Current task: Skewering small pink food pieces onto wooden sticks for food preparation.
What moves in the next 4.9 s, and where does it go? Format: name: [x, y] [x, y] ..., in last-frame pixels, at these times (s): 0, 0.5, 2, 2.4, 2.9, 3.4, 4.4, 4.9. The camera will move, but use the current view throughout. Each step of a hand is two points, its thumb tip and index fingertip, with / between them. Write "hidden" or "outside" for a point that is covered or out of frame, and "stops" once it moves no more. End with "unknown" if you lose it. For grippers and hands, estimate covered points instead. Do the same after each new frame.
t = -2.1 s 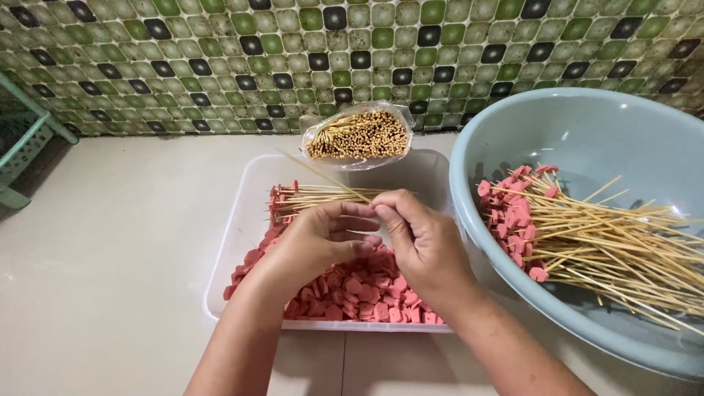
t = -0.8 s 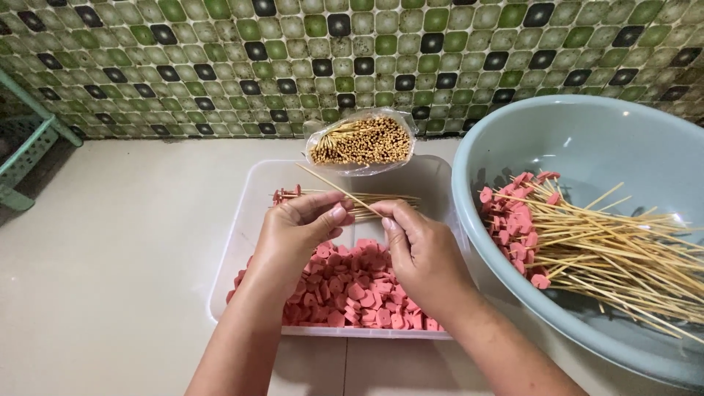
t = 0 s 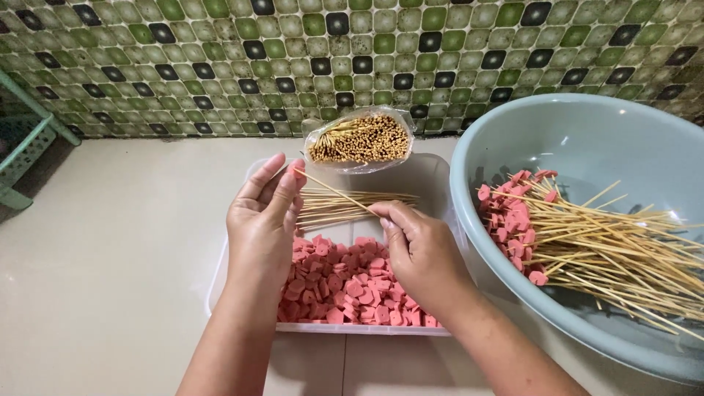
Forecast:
wooden skewer: [352, 200] [349, 202] [347, 207] [348, 208] [347, 208] [350, 209] [351, 219] [354, 211]
pink food slice: [297, 168] [281, 174] [284, 180] [285, 180] [291, 181] [298, 188] hidden hidden
left hand: [291, 176]/[299, 171] [268, 171]/[280, 167] [266, 172]/[290, 177] [266, 173]/[289, 178] [279, 172]/[293, 182] [289, 174]/[293, 185] [326, 187]/[328, 182] [321, 202]/[326, 203]
right hand: [390, 220]/[366, 211] [389, 223]/[363, 217] [390, 229]/[365, 222] [388, 230]/[364, 221] [389, 231]/[365, 223] [388, 230]/[365, 223] [391, 239]/[368, 228] [389, 245]/[383, 213]

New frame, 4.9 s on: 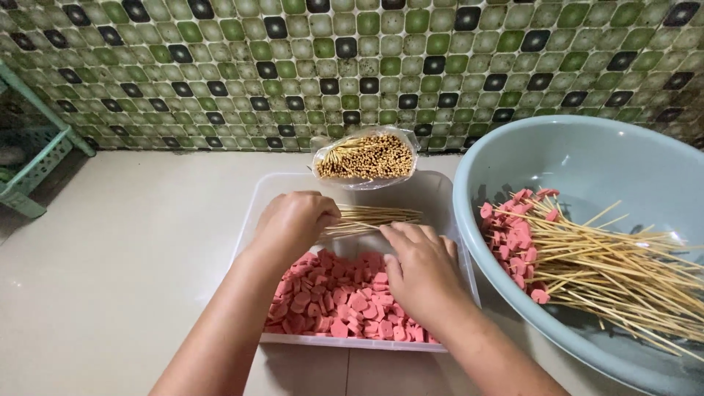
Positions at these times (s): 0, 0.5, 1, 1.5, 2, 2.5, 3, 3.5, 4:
wooden skewer: hidden hidden hidden hidden hidden [389, 223] [372, 213] stops
left hand: [327, 216]/[332, 216] [324, 210]/[326, 200] [372, 170]/[368, 170] [357, 177]/[345, 168] [367, 176]/[363, 182] [430, 278]/[436, 271] [393, 239]/[370, 262] [406, 271]/[395, 252] [406, 310]/[412, 292]
right hand: [392, 259]/[386, 228] [387, 264]/[379, 244] [378, 258]/[393, 270] [388, 264]/[382, 248] [387, 251]/[376, 240] [423, 210]/[393, 214] [401, 253]/[381, 238] [391, 226]/[386, 242] [391, 226]/[389, 246]

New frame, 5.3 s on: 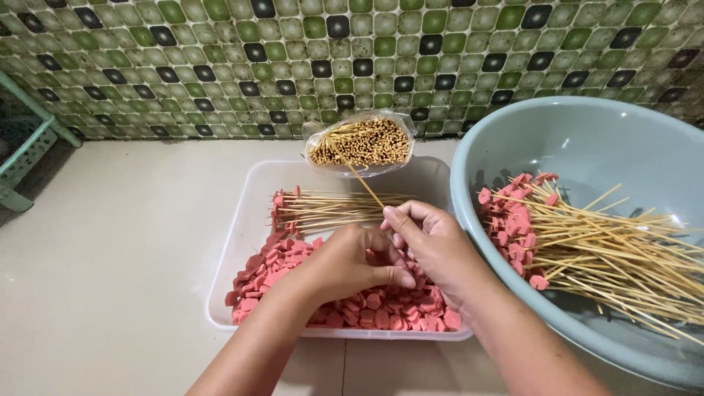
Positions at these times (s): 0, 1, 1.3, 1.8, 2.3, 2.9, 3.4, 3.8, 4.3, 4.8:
wooden skewer: [375, 198] [366, 206] [355, 212] [357, 212] [356, 213] [353, 216] [355, 214] [355, 215] [356, 216] [341, 230]
pink food slice: hidden [327, 182] [315, 178] [309, 174] [303, 176] [297, 177] [300, 179] [302, 181] [306, 183] [286, 180]
left hand: [409, 286]/[400, 276] [331, 187]/[331, 183] [309, 184]/[316, 180] [304, 178]/[309, 178] [301, 177]/[299, 176] [297, 180]/[293, 179] [301, 183]/[296, 181] [304, 185]/[298, 184] [307, 187]/[303, 186] [277, 179]/[280, 183]
right hand: [384, 208]/[381, 232] [386, 225]/[370, 219] [382, 234]/[366, 226] [385, 233]/[366, 225] [385, 235]/[366, 227] [387, 238]/[367, 227] [390, 236]/[369, 226] [391, 237]/[371, 227] [391, 236]/[371, 235] [368, 236]/[363, 239]

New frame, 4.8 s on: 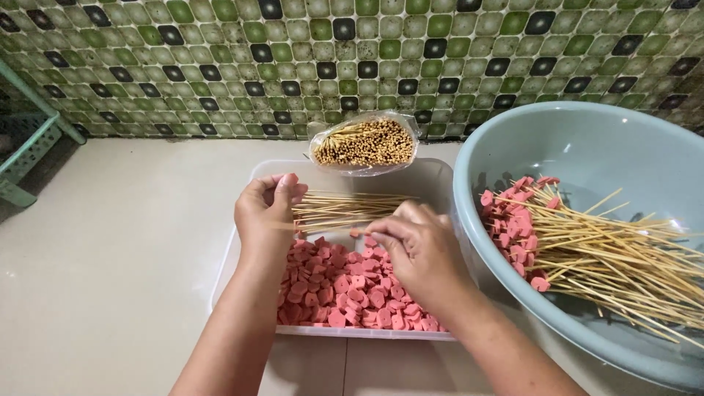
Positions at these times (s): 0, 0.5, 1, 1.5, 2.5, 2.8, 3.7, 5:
wooden skewer: [347, 229] [365, 260] [405, 257] [374, 239] [361, 223] [360, 225] [361, 226] hidden
pink food slice: [292, 179] [329, 192] [326, 189] [332, 183] [301, 178] [299, 181] hidden hidden
left hand: [283, 177]/[285, 181] [327, 190]/[327, 194] [324, 188]/[326, 191] [332, 186]/[333, 183] [297, 181]/[292, 184] [296, 181]/[291, 184] [317, 195]/[310, 178] [352, 183]/[346, 189]
right hand: [374, 235]/[369, 238] [352, 258]/[361, 228] [396, 229]/[389, 210] [382, 241]/[362, 229] [386, 242]/[361, 226] [385, 247]/[362, 229] [386, 247]/[367, 230] [383, 247]/[367, 234]

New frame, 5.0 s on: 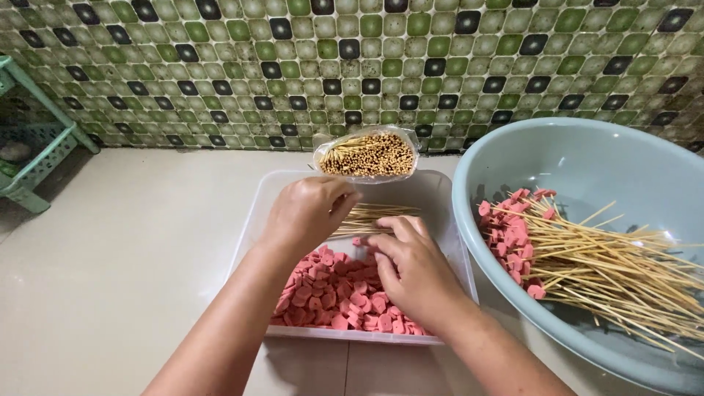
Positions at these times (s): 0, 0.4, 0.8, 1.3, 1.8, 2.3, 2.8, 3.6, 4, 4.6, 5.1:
wooden skewer: hidden hidden hidden [382, 211] [379, 212] [363, 225] [365, 228] [365, 225] [364, 224] [364, 218] [354, 224]
left hand: [353, 195]/[347, 200] [350, 171]/[348, 169] [346, 166]/[352, 155] [426, 249]/[442, 233] [387, 251]/[372, 262] [406, 308]/[383, 257] [378, 307]/[382, 294] [369, 293]/[375, 275] [376, 300]/[381, 281] [362, 234]/[356, 219] [312, 202]/[303, 196]
right hand: [382, 257]/[367, 244] [385, 261]/[368, 252] [388, 264]/[371, 254] [384, 196]/[369, 198] [388, 229]/[374, 223] [387, 254]/[381, 243] [391, 255]/[382, 243] [389, 250]/[380, 238] [389, 247]/[376, 245] [396, 240]/[370, 219] [399, 254]/[365, 226]

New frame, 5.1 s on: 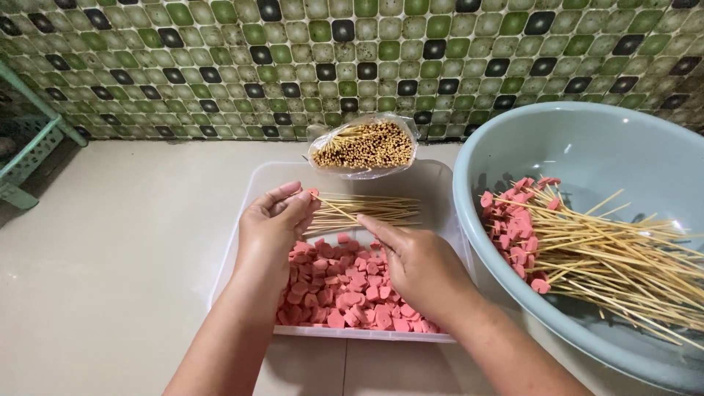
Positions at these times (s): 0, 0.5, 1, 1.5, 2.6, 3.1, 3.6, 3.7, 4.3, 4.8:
wooden skewer: [351, 217] [353, 217] [353, 220] [356, 218] [355, 187] hidden hidden hidden hidden hidden
left hand: [307, 195]/[298, 188] [310, 195]/[295, 185] [316, 202]/[305, 186] [323, 197]/[315, 186] [317, 195]/[311, 194] [338, 193]/[321, 192] [357, 166]/[347, 147] [353, 174]/[349, 165] [348, 169]/[352, 157] [389, 229]/[421, 183]
right hand: [397, 248]/[362, 219] [399, 251]/[361, 221] [393, 254]/[365, 221] [403, 252]/[364, 221] [391, 235]/[373, 212] [385, 236]/[369, 217] [386, 244]/[380, 237] [392, 245]/[389, 244] [377, 241]/[382, 248] [409, 200]/[386, 208]

